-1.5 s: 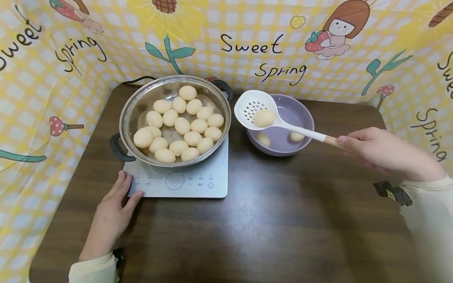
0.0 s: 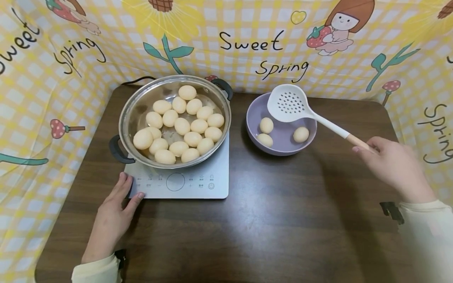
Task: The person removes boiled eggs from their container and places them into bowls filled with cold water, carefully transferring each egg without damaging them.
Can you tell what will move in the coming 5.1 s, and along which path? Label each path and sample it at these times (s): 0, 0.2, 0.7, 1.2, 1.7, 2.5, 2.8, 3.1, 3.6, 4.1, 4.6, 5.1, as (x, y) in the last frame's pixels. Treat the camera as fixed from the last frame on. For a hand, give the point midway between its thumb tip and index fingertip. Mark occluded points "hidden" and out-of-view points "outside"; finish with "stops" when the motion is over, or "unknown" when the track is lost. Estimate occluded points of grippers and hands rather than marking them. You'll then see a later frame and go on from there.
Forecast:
white slotted spoon with wooden handle: (317, 118) (318, 114) (317, 113) (316, 113) (298, 112) (227, 100) (218, 104) (215, 107) (208, 113) (205, 118) (209, 124) (213, 124)
pale boiled egg: (182, 126) (182, 126) (182, 126) (182, 126) (182, 126) (182, 126) (182, 126) (182, 126) (178, 133) (177, 135) (180, 135) (177, 130)
right hand: (348, 149) (351, 146) (351, 146) (349, 147) (331, 144) (270, 130) (261, 129) (254, 127) (248, 128) (242, 128) (244, 132) (248, 133)

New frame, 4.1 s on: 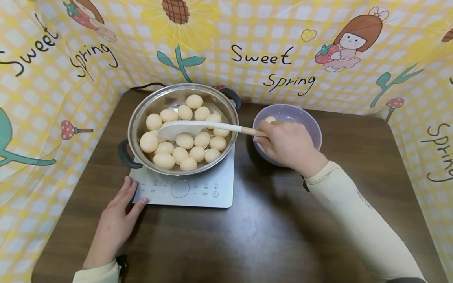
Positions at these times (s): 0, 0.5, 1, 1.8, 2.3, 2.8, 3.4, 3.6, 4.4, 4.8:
white slotted spoon with wooden handle: (214, 126) (217, 132) (222, 133) (225, 140) (231, 142) (237, 144) (254, 143) (259, 143) (280, 145) (297, 148)
pale boiled egg: (184, 141) (187, 141) (184, 135) (193, 134) (202, 134) (203, 139) (222, 136) (227, 136) (248, 135) (266, 136)
right hand: (250, 138) (252, 142) (256, 142) (263, 150) (269, 152) (278, 156) (296, 156) (301, 156) (327, 160) (344, 166)

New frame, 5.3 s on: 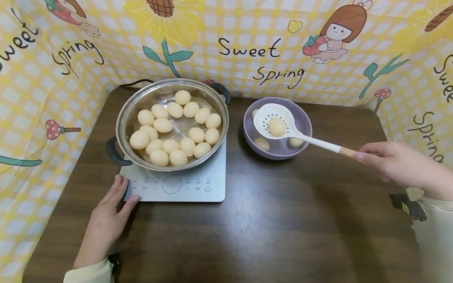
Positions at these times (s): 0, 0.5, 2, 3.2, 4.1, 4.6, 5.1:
white slotted spoon with wooden handle: (307, 139) (318, 132) (323, 105) (261, 111) (223, 117) (221, 127) (218, 127)
pale boiled egg: (277, 127) (279, 123) (258, 130) stops
pale boiled egg: (197, 134) (197, 134) (197, 134) (197, 134) (197, 134) (186, 134) (186, 132)
right hand: (346, 157) (351, 150) (360, 136) (294, 135) (258, 136) (254, 141) (250, 138)

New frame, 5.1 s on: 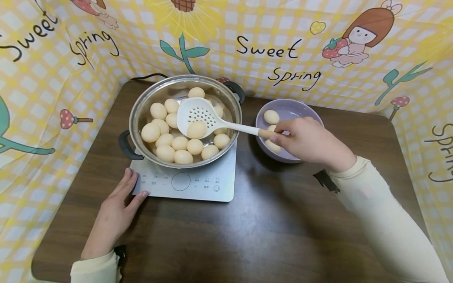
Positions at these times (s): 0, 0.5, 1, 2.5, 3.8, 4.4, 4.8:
white slotted spoon with wooden handle: (233, 127) (234, 127) (236, 129) (279, 134) (327, 142) (330, 139) (334, 133)
pale boiled egg: (197, 130) (196, 122) (197, 121) (240, 121) (295, 125) (296, 126) (298, 124)
right hand: (264, 140) (267, 142) (272, 144) (322, 155) (356, 168) (355, 165) (358, 161)

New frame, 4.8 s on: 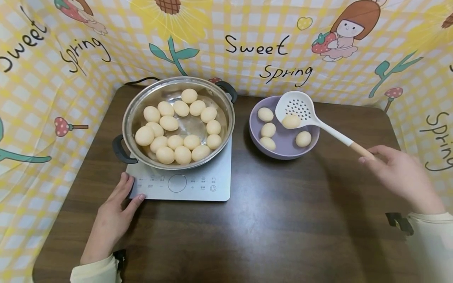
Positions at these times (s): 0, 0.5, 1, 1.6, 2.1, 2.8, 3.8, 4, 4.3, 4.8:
white slotted spoon with wooden handle: (326, 128) (329, 121) (325, 121) (325, 124) (302, 125) (258, 120) (226, 122) (224, 128) (219, 133) (225, 130)
pale boiled egg: (291, 121) (280, 137) stops
pale boiled egg: (192, 142) (192, 142) (192, 142) (192, 142) (192, 142) (192, 142) (192, 142) (192, 142) (189, 142) (188, 131)
right hand: (351, 155) (356, 150) (358, 154) (349, 155) (330, 156) (293, 146) (262, 142) (259, 145) (255, 147) (259, 144)

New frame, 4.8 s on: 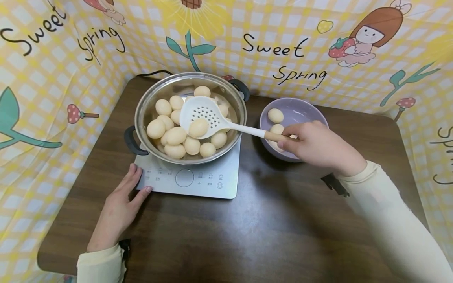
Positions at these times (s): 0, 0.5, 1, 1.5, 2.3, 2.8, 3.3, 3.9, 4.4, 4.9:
white slotted spoon with wooden handle: (239, 128) (247, 126) (258, 125) (272, 125) (285, 127) (296, 131) (313, 134) (331, 141) (338, 140) (342, 129)
pale boiled egg: (199, 127) (208, 123) (218, 120) (230, 117) (244, 117) (257, 118) (276, 119) (296, 125) (302, 124) (302, 126)
right hand: (271, 145) (280, 146) (294, 148) (308, 148) (321, 151) (334, 157) (348, 164) (360, 172) (360, 167) (368, 161)

